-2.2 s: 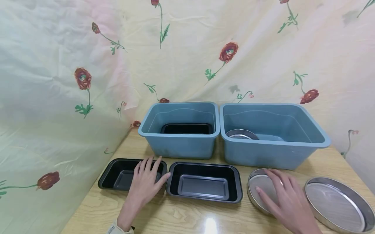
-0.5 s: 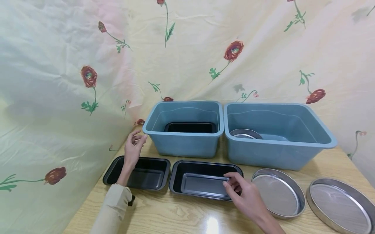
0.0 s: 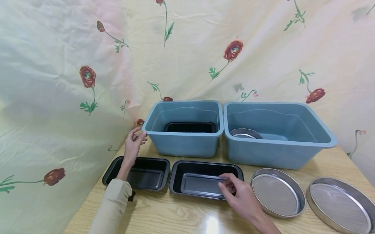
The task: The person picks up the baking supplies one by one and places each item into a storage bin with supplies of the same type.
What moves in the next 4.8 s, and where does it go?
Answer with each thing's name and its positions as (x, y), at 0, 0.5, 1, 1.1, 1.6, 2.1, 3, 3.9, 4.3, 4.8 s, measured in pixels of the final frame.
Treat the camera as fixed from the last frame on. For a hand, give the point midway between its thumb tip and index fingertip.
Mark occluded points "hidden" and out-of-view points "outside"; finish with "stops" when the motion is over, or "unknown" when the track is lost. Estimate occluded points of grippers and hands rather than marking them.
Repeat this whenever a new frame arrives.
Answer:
right hand: (225, 181) (221, 181) (212, 180) (210, 180) (202, 175) (191, 175) (177, 179) (172, 182) stops

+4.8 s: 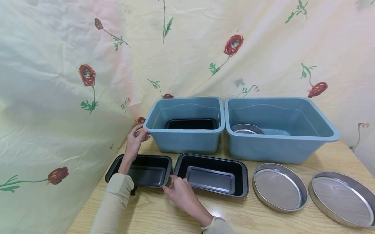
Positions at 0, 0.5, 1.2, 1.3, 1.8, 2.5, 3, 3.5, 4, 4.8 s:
black loaf pan: (140, 172) (140, 172) (140, 172) (140, 172) (139, 172) (142, 170) (146, 167) (149, 166) (152, 163) (159, 163)
right hand: (172, 181) (173, 178) (172, 177) (172, 176) (173, 175) (176, 169) (178, 168) (180, 167) (183, 165) (192, 164)

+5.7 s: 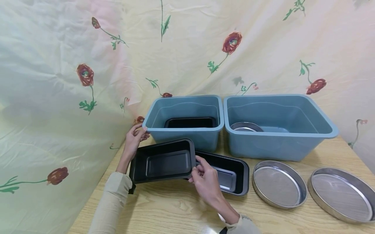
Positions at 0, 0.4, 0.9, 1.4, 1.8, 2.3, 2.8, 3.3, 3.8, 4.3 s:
black loaf pan: (163, 161) (166, 162) (171, 162) (176, 161) (179, 159) (179, 154) (183, 146) (186, 137) (185, 131) (186, 128)
right hand: (199, 162) (203, 162) (210, 162) (217, 163) (221, 162) (225, 158) (230, 151) (231, 143) (229, 137) (228, 133)

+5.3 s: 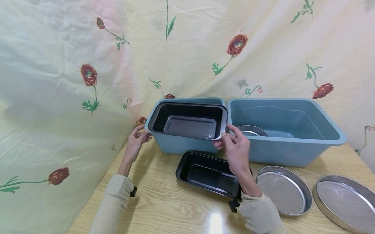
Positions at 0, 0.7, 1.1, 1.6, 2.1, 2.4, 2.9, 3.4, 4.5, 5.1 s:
right hand: (230, 127) (226, 122) (226, 120) (225, 117) (223, 116) (222, 116) (223, 116) (221, 115) (221, 129) (226, 139)

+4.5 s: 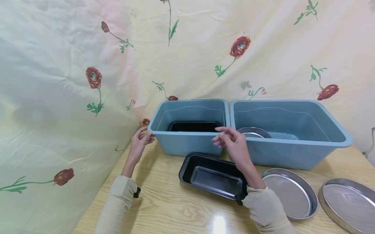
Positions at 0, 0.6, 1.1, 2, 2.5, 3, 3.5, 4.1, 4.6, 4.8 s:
right hand: (224, 131) (229, 140) (232, 148) (242, 158) (245, 163) (251, 170) (260, 175) (265, 181) (267, 188) (266, 189)

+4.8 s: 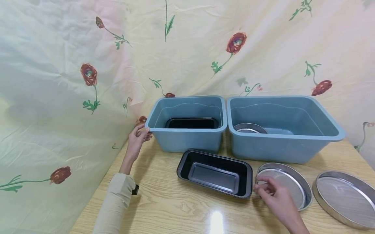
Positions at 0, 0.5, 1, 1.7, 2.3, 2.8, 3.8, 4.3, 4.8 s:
right hand: (262, 184) (260, 187) (257, 188) (256, 187) (257, 187) (260, 183) (263, 181) (262, 178) (263, 175)

